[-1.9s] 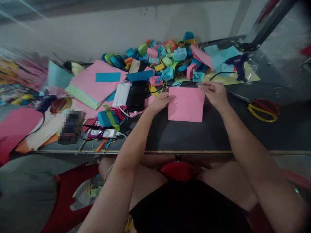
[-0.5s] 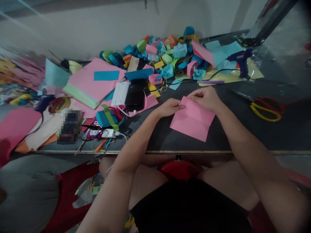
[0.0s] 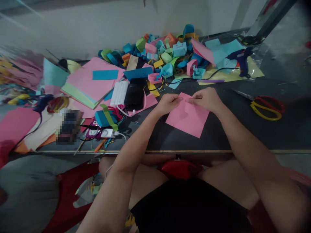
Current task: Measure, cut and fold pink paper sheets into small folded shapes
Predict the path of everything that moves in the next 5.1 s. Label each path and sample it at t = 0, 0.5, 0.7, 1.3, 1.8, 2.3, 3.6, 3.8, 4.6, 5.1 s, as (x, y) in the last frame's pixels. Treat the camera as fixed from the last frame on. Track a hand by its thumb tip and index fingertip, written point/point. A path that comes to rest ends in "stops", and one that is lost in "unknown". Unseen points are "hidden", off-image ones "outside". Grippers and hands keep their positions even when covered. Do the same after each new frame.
pink paper sheet with a fold: (188, 115) (184, 113) (184, 114) (179, 111) (176, 109) (177, 106) (187, 107) (186, 108) (179, 104) (178, 101)
left hand: (182, 98)/(174, 104) (178, 96)/(171, 102) (178, 96)/(171, 102) (173, 94)/(166, 99) (170, 93)/(164, 98) unknown
right hand: (184, 100)/(192, 104) (187, 104)/(193, 105) (187, 104)/(195, 106) (191, 107)/(196, 109) (192, 105)/(193, 104) (189, 98)/(196, 96) (195, 89)/(194, 91) (193, 91)/(191, 92) (187, 96)/(190, 98) (190, 97)/(192, 96)

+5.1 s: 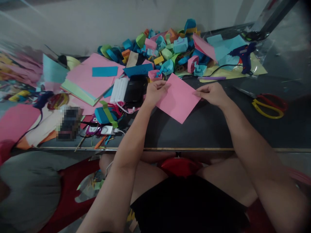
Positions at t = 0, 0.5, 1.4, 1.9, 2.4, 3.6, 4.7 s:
pink paper sheet with a fold: (178, 98) (180, 97) (186, 85) (187, 85) (186, 91) (184, 96) (193, 109)
left hand: (171, 83)/(168, 85) (169, 80)/(167, 88) (168, 79)/(168, 80) (169, 81)/(170, 80) (172, 90)/(171, 87) (176, 90)/(173, 91) (181, 103)/(182, 104)
right hand: (190, 94)/(192, 94) (194, 86)/(195, 85) (199, 81)/(198, 87) (200, 79)/(201, 87) (195, 85)/(198, 89) (192, 90)/(193, 86) (180, 97)/(180, 96)

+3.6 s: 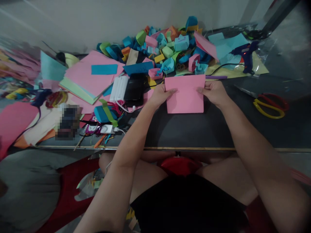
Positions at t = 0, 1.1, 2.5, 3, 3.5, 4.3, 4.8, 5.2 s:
pink paper sheet with a fold: (185, 95) (194, 108) (189, 107) (187, 105) (184, 102) (185, 100) (185, 98) (185, 89)
left hand: (177, 89)/(174, 90) (181, 101)/(183, 103) (185, 96)/(178, 101) (182, 94)/(175, 99) (179, 93)/(173, 97) (179, 90)/(175, 94) (178, 89)/(174, 92) (181, 95)/(170, 68)
right hand: (193, 89)/(194, 85) (181, 96)/(181, 95) (195, 89)/(194, 90) (198, 88)/(200, 90) (203, 88)/(205, 90) (201, 82)/(203, 85) (200, 84)/(202, 84) (192, 91)/(192, 88)

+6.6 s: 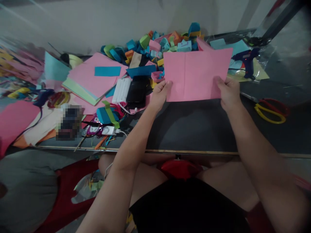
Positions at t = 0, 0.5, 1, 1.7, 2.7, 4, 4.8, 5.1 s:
pink paper sheet with a fold: (196, 76) (198, 73) (197, 73) (199, 77) (191, 114) (188, 87) (184, 84) (187, 87)
left hand: (173, 80)/(172, 85) (170, 77)/(168, 87) (169, 77)/(167, 87) (162, 74)/(171, 89) (185, 99)/(179, 102) (187, 99)/(189, 98) (175, 90)/(179, 89) (180, 95)/(185, 94)
right hand: (216, 75)/(216, 81) (217, 75)/(221, 86) (217, 75)/(222, 86) (211, 78)/(212, 88) (196, 93)/(198, 88) (193, 100)/(198, 101) (210, 92)/(214, 91) (200, 96)/(204, 96)

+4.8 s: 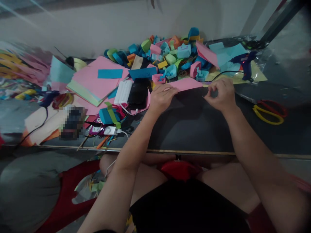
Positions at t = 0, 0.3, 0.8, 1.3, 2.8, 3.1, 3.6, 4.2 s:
pink paper sheet with a fold: (184, 85) (186, 89) (183, 89) (184, 87) (186, 91) (185, 88) (188, 80) (188, 88)
left hand: (175, 92)/(178, 91) (179, 97)/(184, 96) (177, 94)/(181, 94) (178, 94)/(181, 93) (179, 95)/(184, 96) (175, 90)/(178, 91) (192, 110)/(196, 100) (184, 99)/(188, 98)
right hand: (209, 93)/(212, 93) (199, 98)/(202, 97) (200, 97)/(202, 98) (201, 96)/(206, 95) (204, 96)/(207, 96) (213, 92)/(216, 91) (199, 88)/(196, 95) (192, 99)/(188, 95)

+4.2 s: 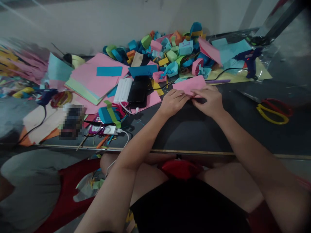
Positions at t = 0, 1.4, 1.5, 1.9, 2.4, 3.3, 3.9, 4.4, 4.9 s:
pink paper sheet with a fold: (190, 86) (188, 85) (188, 83) (195, 87) (197, 100) (194, 100) (216, 122) (197, 116) (196, 116)
left hand: (186, 98)/(190, 96) (179, 92)/(181, 91) (179, 93)/(182, 91) (191, 105)/(190, 103) (198, 109)/(194, 91) (185, 88)/(183, 93) (181, 86)/(190, 96) (191, 95)/(188, 95) (189, 95)/(186, 94)
right hand: (194, 98)/(190, 94) (214, 90)/(215, 84) (215, 88)/(220, 77) (204, 90)/(206, 82) (195, 100)/(204, 83) (200, 89)/(201, 92) (194, 94)/(198, 96) (188, 93)/(189, 97) (189, 95)/(188, 96)

